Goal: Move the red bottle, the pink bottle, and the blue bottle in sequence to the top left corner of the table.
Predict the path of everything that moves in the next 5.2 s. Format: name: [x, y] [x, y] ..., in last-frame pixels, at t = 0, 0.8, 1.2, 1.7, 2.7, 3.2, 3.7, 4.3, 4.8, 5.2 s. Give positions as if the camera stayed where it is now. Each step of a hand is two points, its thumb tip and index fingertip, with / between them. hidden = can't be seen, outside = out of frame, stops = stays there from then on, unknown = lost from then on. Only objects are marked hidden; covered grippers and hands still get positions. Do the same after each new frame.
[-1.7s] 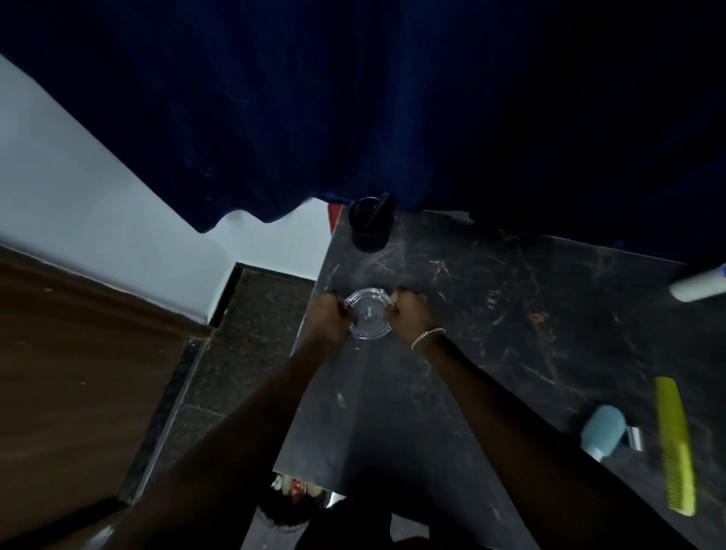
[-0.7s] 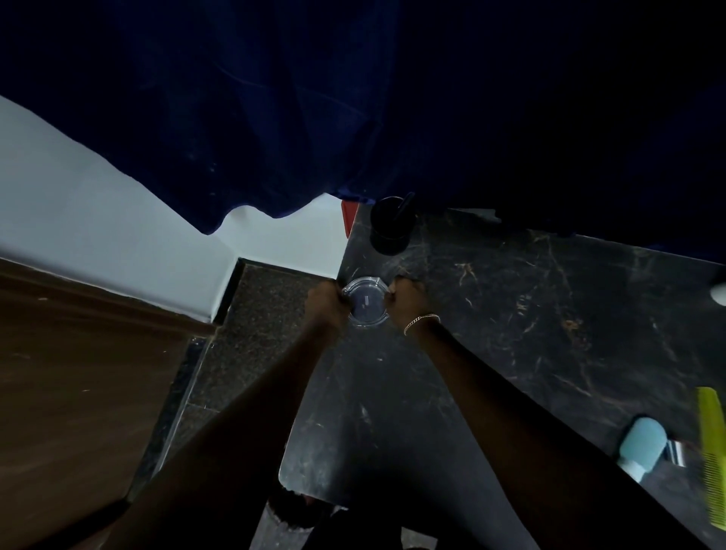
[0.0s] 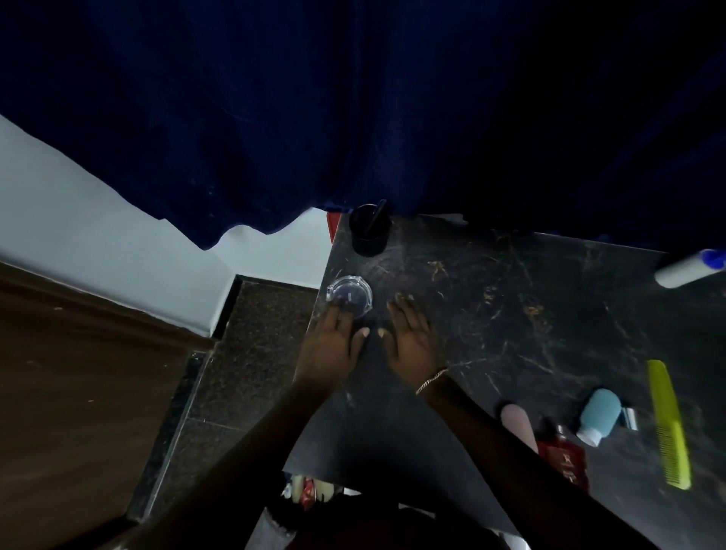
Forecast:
red perfume bottle: [565, 459] [565, 459] [565, 459] [564, 464] [569, 465] [599, 460] [591, 451] [607, 460] [633, 482] [624, 468]
silver perfume cap: [630, 418] [630, 418] [630, 418] [630, 418] [630, 418] [630, 418] [631, 416] [688, 424] [667, 432] [651, 418]
left hand: [362, 328]/[349, 303] [540, 425]/[531, 388] [584, 467]/[572, 448] [568, 485]/[559, 466] [569, 479]/[556, 450] [620, 466]/[604, 449] [609, 454]/[590, 431] [625, 467]/[610, 437] [653, 481]/[634, 452] [639, 460]/[624, 440]
right hand: [385, 329]/[392, 306] [560, 430]/[578, 402] [607, 458]/[605, 455] [587, 484]/[592, 500] [586, 503]/[586, 487] [622, 489]/[616, 463] [634, 425]/[634, 412] [686, 432]/[681, 413] [669, 445]/[669, 420] [655, 417]/[649, 404]

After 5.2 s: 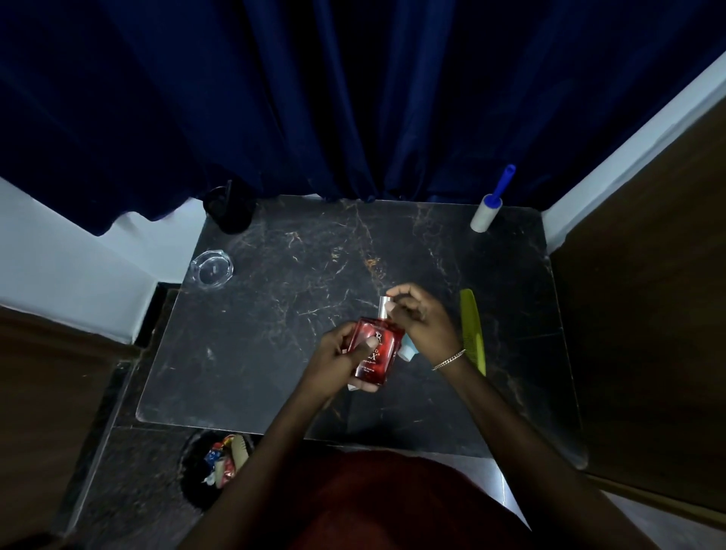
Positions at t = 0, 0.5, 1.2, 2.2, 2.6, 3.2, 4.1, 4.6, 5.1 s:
red perfume bottle: [373, 350] [329, 312] [283, 215] stops
silver perfume cap: [385, 307] [335, 272] [283, 199] [273, 199] stops
pink squeeze bottle: [349, 358] [349, 358] [349, 358] [349, 358] [349, 358] [349, 358] [340, 353] [277, 285] [264, 251]
left hand: [376, 339]/[375, 330] [330, 301]/[330, 292] [277, 218]/[276, 209] [272, 217]/[268, 210] [273, 242]/[262, 228] [328, 347]/[316, 318] [340, 366]/[332, 358] [279, 302]/[266, 290] [259, 261]/[252, 246]
right hand: [388, 306]/[388, 299] [338, 275]/[339, 264] [284, 229]/[294, 214] [283, 223]/[289, 206] [287, 251]/[308, 216] [349, 354]/[370, 322] [335, 366]/[349, 356] [274, 300]/[281, 297] [274, 257]/[274, 253]

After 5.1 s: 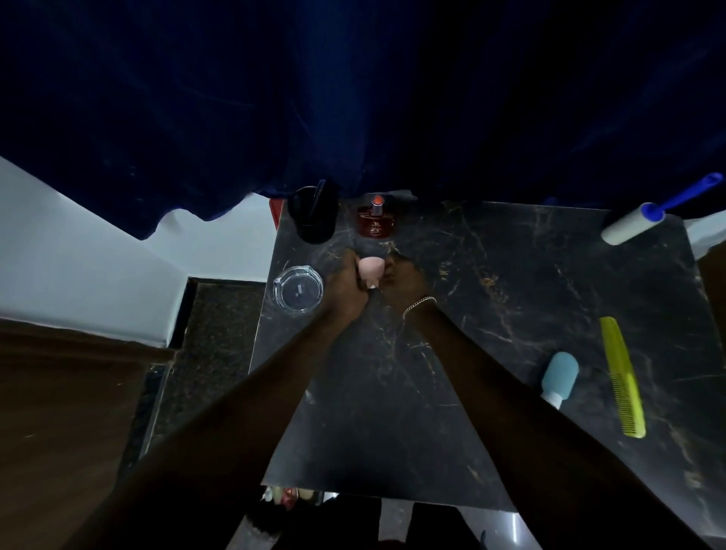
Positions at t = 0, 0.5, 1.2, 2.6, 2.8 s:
left hand: [367, 285]/[361, 267] [358, 284]/[359, 268] [374, 305]/[360, 269] [546, 380]/[549, 384] [544, 381]/[544, 381]
right hand: [386, 280]/[384, 275] [383, 277]/[380, 265] [394, 303]/[407, 266] [566, 388]/[570, 383] [559, 390]/[564, 381]

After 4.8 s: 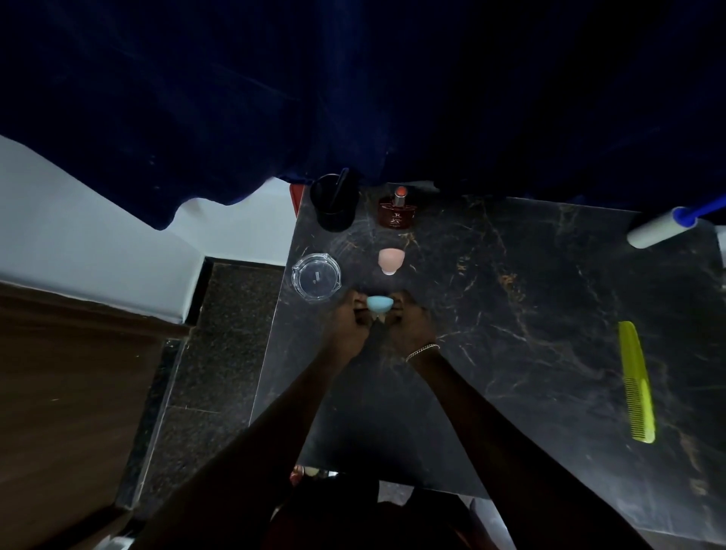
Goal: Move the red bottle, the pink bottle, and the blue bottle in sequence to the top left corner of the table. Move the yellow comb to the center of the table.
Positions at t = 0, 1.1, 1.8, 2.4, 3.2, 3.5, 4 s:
yellow comb: [636, 381] [636, 381] [636, 381] [644, 389] [508, 327] [475, 303] [443, 274]
left hand: [366, 318]/[366, 303] [490, 404]/[476, 361] [641, 430]/[622, 394] [641, 429]/[615, 395] [503, 347]/[511, 357] [462, 316]/[465, 322] [442, 297]/[438, 292]
right hand: [392, 313]/[388, 301] [510, 399]/[522, 365] [637, 419]/[655, 403] [631, 420]/[645, 416] [510, 374]/[502, 355] [482, 337]/[480, 317] [442, 299]/[443, 285]

